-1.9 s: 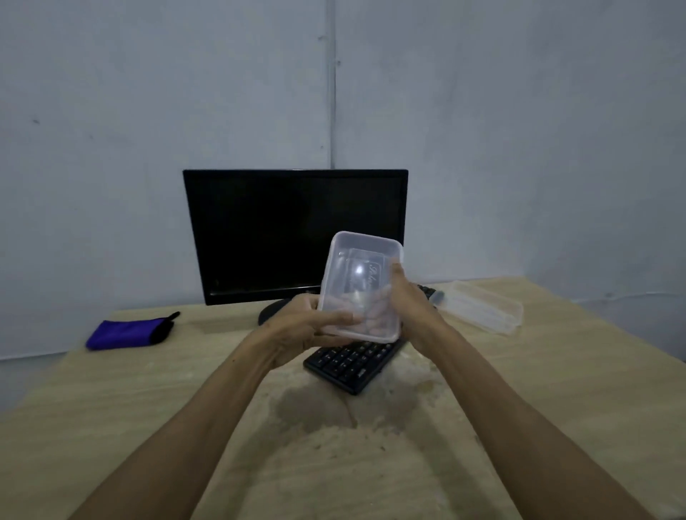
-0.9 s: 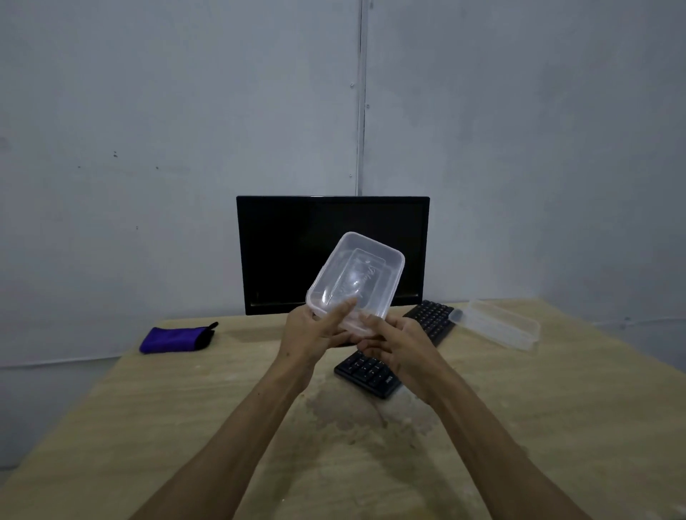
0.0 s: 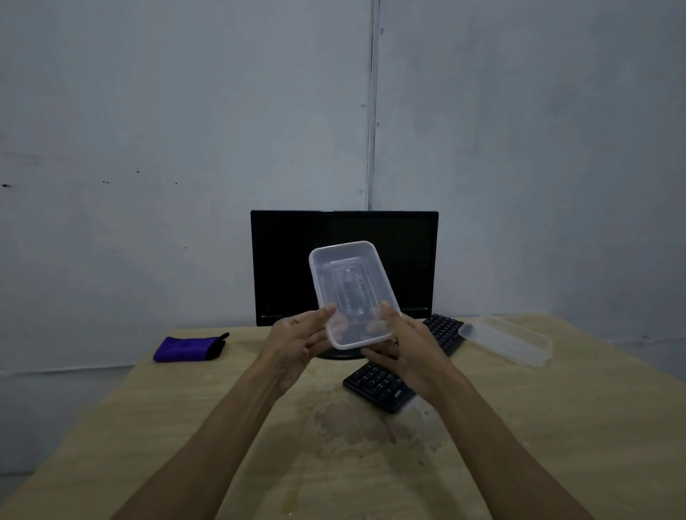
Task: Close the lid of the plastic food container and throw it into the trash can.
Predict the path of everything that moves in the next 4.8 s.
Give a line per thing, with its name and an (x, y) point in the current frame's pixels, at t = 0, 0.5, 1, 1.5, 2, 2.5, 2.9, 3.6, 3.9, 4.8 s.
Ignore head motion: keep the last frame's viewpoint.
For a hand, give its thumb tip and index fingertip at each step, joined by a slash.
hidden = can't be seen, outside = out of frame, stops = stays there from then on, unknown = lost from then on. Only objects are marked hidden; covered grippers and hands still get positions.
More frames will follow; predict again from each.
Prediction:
clear plastic food container with lid: (354, 294) (342, 296) (333, 328) (247, 335) outside outside outside outside outside outside
left hand: (335, 307)/(343, 313) (316, 287)/(321, 287) (279, 264)/(304, 301) (205, 318)/(219, 330) outside/(16, 392) outside outside outside outside outside
right hand: (379, 306)/(367, 314) (374, 288)/(363, 301) (360, 285)/(357, 313) (284, 297)/(282, 315) (35, 376)/(67, 379) outside outside outside outside outside

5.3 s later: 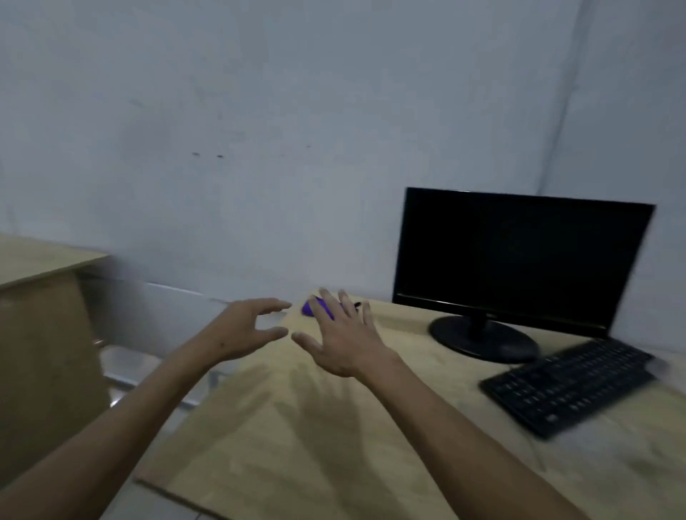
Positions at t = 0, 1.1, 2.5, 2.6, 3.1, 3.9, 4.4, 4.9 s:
clear plastic food container: (667, 371) outside outside (685, 369) outside (581, 352) (489, 325) (489, 327)
clear plastic lid: hidden outside outside outside outside (553, 347) (476, 319) (476, 321)
left hand: (286, 334)/(290, 306) outside (642, 359)/(627, 366) (642, 358)/(625, 366) (644, 348)/(628, 360) (520, 309)/(544, 334) (441, 289)/(467, 309) (452, 262)/(462, 269)
right hand: (296, 329)/(313, 292) outside outside outside outside (622, 341)/(613, 361) (530, 314)/(522, 330) (523, 308)/(515, 324)

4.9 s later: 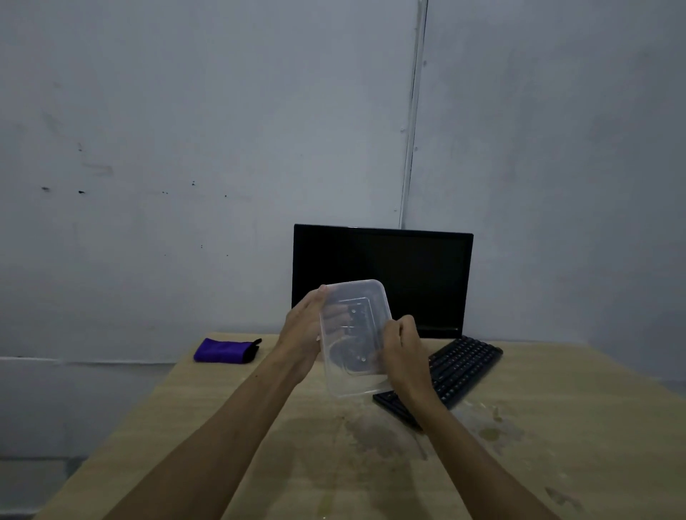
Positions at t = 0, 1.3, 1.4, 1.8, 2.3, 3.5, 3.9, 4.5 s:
clear plastic food container: (357, 339) (337, 340) (334, 340) (337, 330) (342, 330) (330, 293) (328, 278) (342, 281)
clear plastic lid: (357, 338) (336, 340) (334, 340) (337, 330) (342, 329) (330, 291) (328, 276) (342, 280)
left hand: (331, 289)/(341, 293) (345, 277)/(347, 287) (345, 275)/(347, 285) (346, 265)/(349, 273) (341, 264)/(340, 275) (298, 274)/(302, 293) (291, 270)/(303, 290) (314, 283)/(324, 303)
right hand: (389, 320)/(385, 335) (364, 276)/(347, 297) (366, 278)/(350, 295) (369, 292)/(355, 298) (370, 319)/(357, 319) (376, 289)/(368, 294) (370, 288)/(358, 296) (355, 293)/(357, 293)

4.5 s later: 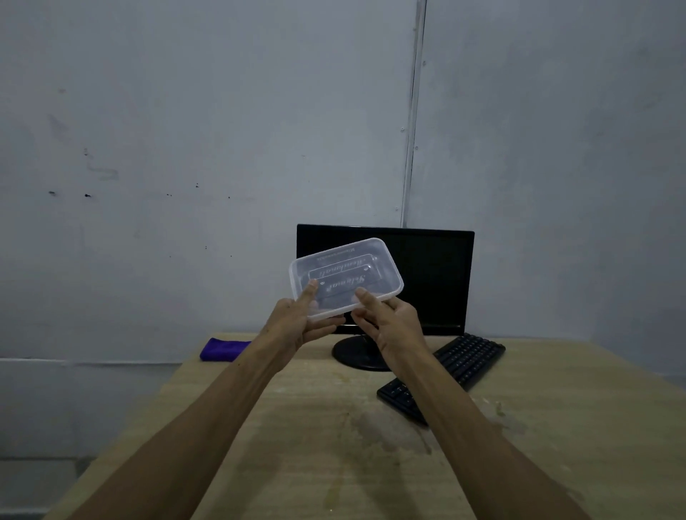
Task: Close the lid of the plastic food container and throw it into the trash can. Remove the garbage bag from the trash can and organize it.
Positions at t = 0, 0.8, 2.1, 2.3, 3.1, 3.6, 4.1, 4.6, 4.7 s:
clear plastic food container: (345, 279) (350, 278) outside outside outside outside outside stops
clear plastic lid: (345, 278) (350, 277) outside outside outside outside outside stops
left hand: (318, 281)/(328, 301) (328, 283)/(332, 300) outside outside outside outside outside outside outside
right hand: (359, 291)/(361, 291) (340, 312)/(339, 314) outside outside outside outside outside outside outside

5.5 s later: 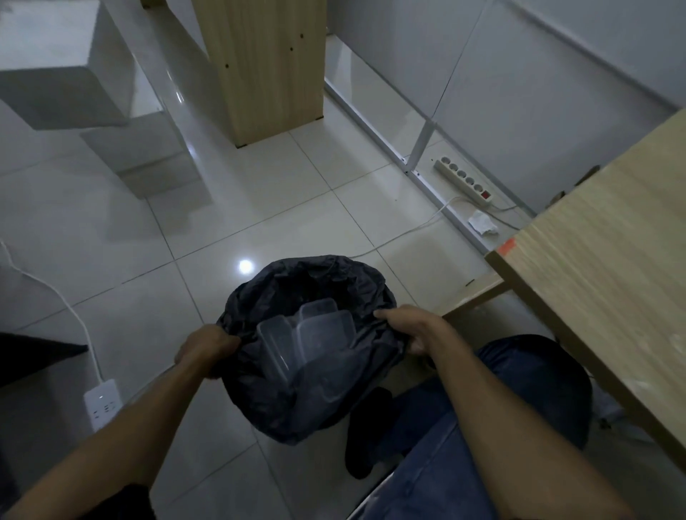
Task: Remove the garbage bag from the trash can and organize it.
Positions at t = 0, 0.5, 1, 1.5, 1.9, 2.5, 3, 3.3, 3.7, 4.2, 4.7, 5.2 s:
black garbage bag: (308, 343) (305, 324) (317, 290) (323, 290) (314, 287) (299, 279) (348, 304) (354, 303) (322, 299) (318, 295) (314, 296) (320, 299)
left hand: (242, 336)/(224, 351) (246, 271)/(235, 277) (262, 250)/(253, 238) (291, 219)/(298, 212) (226, 287)/(231, 288) (238, 220)/(256, 214) (260, 206)/(268, 207) (298, 257)/(290, 235) (270, 250)/(271, 251) (297, 283)/(259, 255) (292, 287)/(280, 272) (319, 252)/(331, 262)
right hand: (374, 315)/(375, 328) (373, 261)/(371, 271) (385, 259)/(386, 255) (379, 282)/(364, 259) (398, 286)/(390, 273) (330, 293)/(364, 251) (249, 315)/(283, 269) (306, 268)/(305, 268) (314, 309)/(350, 248) (381, 281)/(387, 286) (326, 252)/(348, 254) (316, 247)/(340, 239)

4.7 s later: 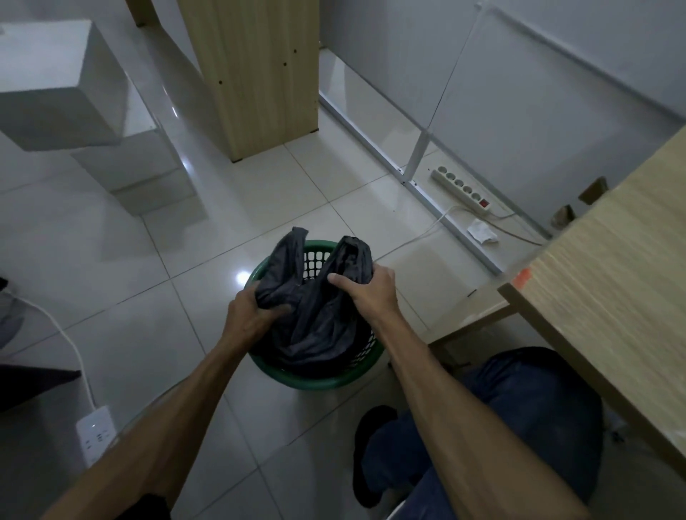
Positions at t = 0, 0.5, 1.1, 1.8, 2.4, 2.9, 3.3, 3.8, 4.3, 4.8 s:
black garbage bag: (314, 316) (320, 319) (328, 318) (327, 319) (314, 327) (310, 331) (307, 331) (318, 332) (328, 321) (323, 325)
left hand: (291, 308)/(278, 293) (318, 272)/(330, 281) (332, 298)/(330, 318) (337, 271)/(346, 280) (312, 262)/(324, 290) (313, 264)/(313, 304) (309, 266)/(321, 301) (310, 323)/(317, 296) (328, 337)/(326, 315) (311, 315)/(304, 328)
right hand: (325, 273)/(348, 272) (315, 267)/(340, 257) (367, 265)/(376, 251) (317, 286)/(344, 279) (293, 314)/(315, 276) (325, 309)/(315, 297) (305, 307)/(314, 306) (334, 300)/(327, 296) (344, 312)/(338, 303) (343, 306)/(335, 297)

